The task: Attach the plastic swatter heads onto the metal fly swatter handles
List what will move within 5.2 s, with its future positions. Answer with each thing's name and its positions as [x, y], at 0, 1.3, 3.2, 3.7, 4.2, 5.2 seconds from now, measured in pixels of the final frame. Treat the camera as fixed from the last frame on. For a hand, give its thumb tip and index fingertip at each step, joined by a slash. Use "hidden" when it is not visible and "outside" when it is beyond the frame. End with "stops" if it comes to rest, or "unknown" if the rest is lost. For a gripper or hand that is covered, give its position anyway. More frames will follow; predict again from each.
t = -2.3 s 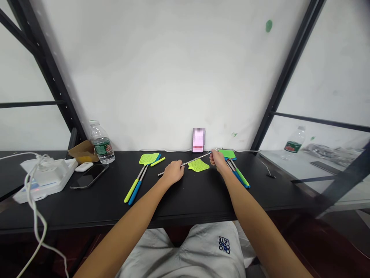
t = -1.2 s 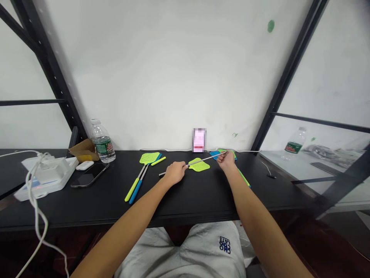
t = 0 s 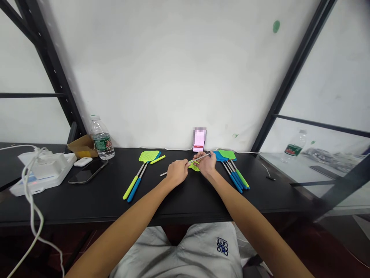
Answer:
telescopic metal rod: [187, 163] [189, 160] hidden hidden [197, 158] [195, 157]
lime green handle grip: [158, 159] [158, 159] [181, 167] stops
left hand: [189, 164]/[187, 168] [189, 161]/[187, 164] [182, 168]/[184, 168] [184, 167]/[185, 167] [186, 166]/[186, 167] [189, 163]/[187, 167]
right hand: [212, 150]/[201, 155] [193, 153]/[189, 159] unknown

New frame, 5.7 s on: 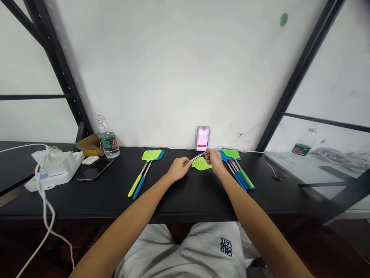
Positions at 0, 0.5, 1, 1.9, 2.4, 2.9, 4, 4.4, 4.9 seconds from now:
lime green swatter head: [201, 164] [201, 164] [199, 163] [196, 160] [212, 149] [211, 151] [208, 153] stops
telescopic metal rod: [197, 157] [194, 159] [197, 164] [193, 159] [192, 157] [193, 158] [191, 161] stops
lime green handle grip: [184, 164] [181, 166] [175, 170] hidden hidden hidden hidden hidden [170, 168]
left hand: [192, 162]/[190, 166] [190, 167]/[187, 168] [189, 169]/[187, 168] [188, 166]/[184, 165] [188, 161]/[184, 167] stops
right hand: [208, 149]/[207, 154] [210, 153]/[208, 157] [203, 163]/[206, 163] [200, 159]/[203, 160] [221, 148]/[218, 149] [218, 148]/[216, 150] [215, 152]/[213, 152] [214, 152]/[211, 152] [214, 153]/[212, 156]

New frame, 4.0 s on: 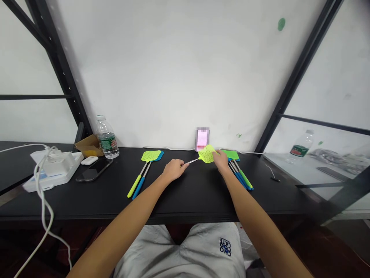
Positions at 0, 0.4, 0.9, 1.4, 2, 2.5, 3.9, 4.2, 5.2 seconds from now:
lime green swatter head: [207, 154] [205, 154] [205, 156] [205, 152] [215, 147] [227, 145] hidden [218, 154] [220, 155]
telescopic metal rod: [190, 161] [189, 162] [189, 161] [189, 160] [197, 157] [207, 156] hidden hidden [227, 167]
lime green handle grip: hidden hidden [169, 169] hidden hidden [192, 166] hidden hidden [236, 182]
lime green swatter head: [151, 155] [151, 155] [151, 155] [151, 155] [151, 155] [151, 155] [154, 154] [154, 154] [157, 145]
left hand: [188, 164]/[183, 170] [187, 164]/[181, 170] [186, 164]/[181, 169] [187, 163]/[182, 169] [191, 161]/[188, 166] [159, 158]/[153, 155] [152, 160]/[147, 156] [152, 159]/[146, 155] [153, 155]/[150, 151]
right hand: [214, 153]/[212, 153] [213, 153]/[210, 153] [213, 154]/[210, 157] [211, 149]/[212, 150] [200, 150]/[198, 157] [211, 149]/[210, 153] unknown

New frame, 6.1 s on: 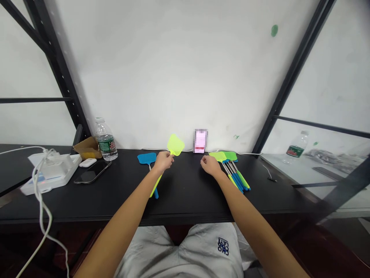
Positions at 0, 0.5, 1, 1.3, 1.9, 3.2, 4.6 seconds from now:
lime green swatter head: [176, 144] [191, 157] [195, 158] [196, 159] [195, 156] hidden [201, 166]
telescopic metal rod: [165, 164] [183, 174] [186, 176] [186, 176] [182, 172] [186, 173] [185, 175]
lime green handle grip: [156, 186] [171, 196] [176, 197] [173, 196] [169, 193] stops
left hand: [175, 156]/[174, 159] [191, 168]/[190, 170] [192, 172]/[193, 174] [191, 171]/[191, 173] [190, 166]/[187, 169] [195, 163]/[189, 171] [195, 167]/[190, 173]
right hand: [203, 161]/[203, 164] [200, 154]/[200, 162] [201, 153]/[203, 159] [194, 157]/[194, 166] [192, 158]/[195, 164] unknown

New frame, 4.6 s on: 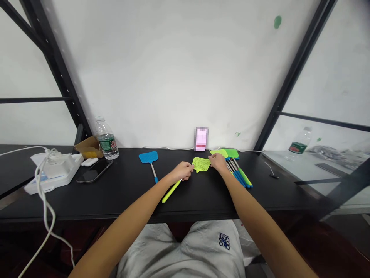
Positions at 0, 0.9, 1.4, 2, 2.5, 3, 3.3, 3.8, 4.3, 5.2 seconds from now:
telescopic metal rod: [186, 173] [188, 169] [198, 158] [207, 153] [196, 164] [188, 171] [188, 171] [187, 168] [197, 161] [197, 158]
lime green handle grip: [171, 191] [174, 187] hidden hidden [178, 179] hidden hidden hidden [175, 179] hidden
left hand: [196, 165]/[191, 170] [199, 167]/[191, 171] [195, 164]/[191, 171] [189, 162]/[187, 167] [186, 160]/[182, 163] [196, 164]/[191, 171] [195, 164]/[190, 171] [196, 163]/[190, 170] [185, 159]/[181, 164] [185, 163]/[186, 162]
right hand: [209, 157]/[211, 159] [194, 158]/[199, 164] [195, 154]/[200, 163] [215, 146]/[218, 153] [200, 152]/[204, 162] [194, 154]/[200, 163] [193, 155]/[201, 163] [194, 156]/[202, 161] [206, 152]/[212, 156] [210, 151]/[215, 155]

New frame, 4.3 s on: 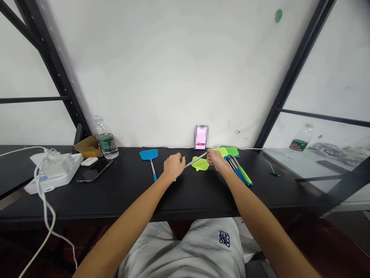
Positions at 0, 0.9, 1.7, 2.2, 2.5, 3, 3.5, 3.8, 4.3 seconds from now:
telescopic metal rod: [197, 159] [197, 157] [199, 156] [201, 157] [198, 159] [196, 161] [191, 165] stops
left hand: [184, 158]/[181, 163] [185, 162]/[186, 161] [188, 162]/[188, 161] [191, 163]/[189, 162] [193, 165]/[191, 164] [195, 163]/[192, 164] [195, 168]/[190, 169] [192, 171]/[188, 170] [189, 171]/[186, 173]
right hand: [206, 150]/[212, 154] [210, 149]/[215, 153] [212, 149]/[218, 152] [212, 149]/[219, 152] [205, 151]/[212, 156] [201, 153]/[206, 161] [204, 152]/[205, 158] [198, 164]/[207, 160] [199, 162]/[206, 165]

